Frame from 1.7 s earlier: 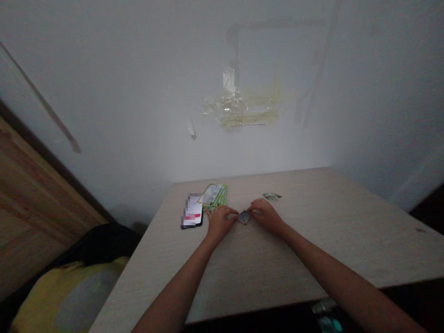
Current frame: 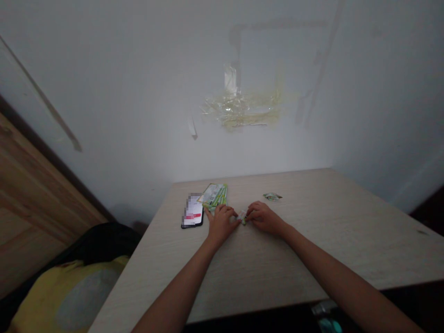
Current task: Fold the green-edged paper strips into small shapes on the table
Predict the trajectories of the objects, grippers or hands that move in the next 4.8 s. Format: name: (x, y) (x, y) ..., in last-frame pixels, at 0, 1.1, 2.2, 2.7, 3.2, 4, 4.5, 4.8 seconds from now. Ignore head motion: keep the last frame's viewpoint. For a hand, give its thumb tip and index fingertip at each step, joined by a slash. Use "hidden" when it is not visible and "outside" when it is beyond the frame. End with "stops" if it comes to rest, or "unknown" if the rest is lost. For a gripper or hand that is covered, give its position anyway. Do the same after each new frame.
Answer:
right hand: (253, 221)/(245, 223) (256, 215)/(248, 217) (254, 215)/(248, 217) (254, 215)/(249, 217) (251, 217)/(245, 215) (248, 216)/(243, 211) (250, 216)/(246, 216) (250, 218)/(245, 218)

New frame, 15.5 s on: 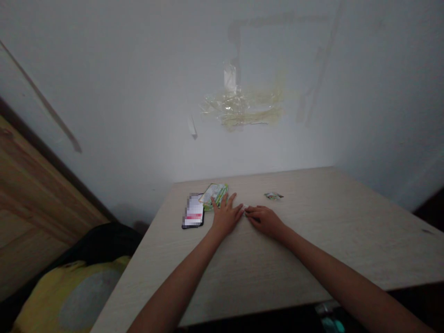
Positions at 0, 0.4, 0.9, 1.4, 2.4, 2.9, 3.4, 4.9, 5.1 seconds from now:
small green-and-white folded paper: (243, 210) (243, 211) (242, 212) (243, 215) (243, 216) (244, 218) stops
left hand: (243, 211)/(244, 206) (241, 216)/(241, 210) (239, 217)/(239, 211) (238, 220)/(238, 216) (239, 220)/(239, 220) (239, 218)/(238, 219) (240, 215)/(237, 219) (240, 216)/(237, 214) (240, 216)/(237, 214)

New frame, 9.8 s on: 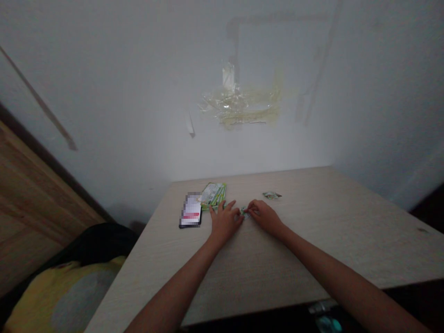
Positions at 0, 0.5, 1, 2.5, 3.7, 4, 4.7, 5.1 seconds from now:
right hand: (250, 210)/(249, 209) (250, 208)/(248, 207) (250, 208)/(249, 206) (249, 214)/(245, 214) (250, 215)/(245, 215) (250, 217)/(245, 217) (249, 213)/(244, 212) (247, 210)/(244, 210)

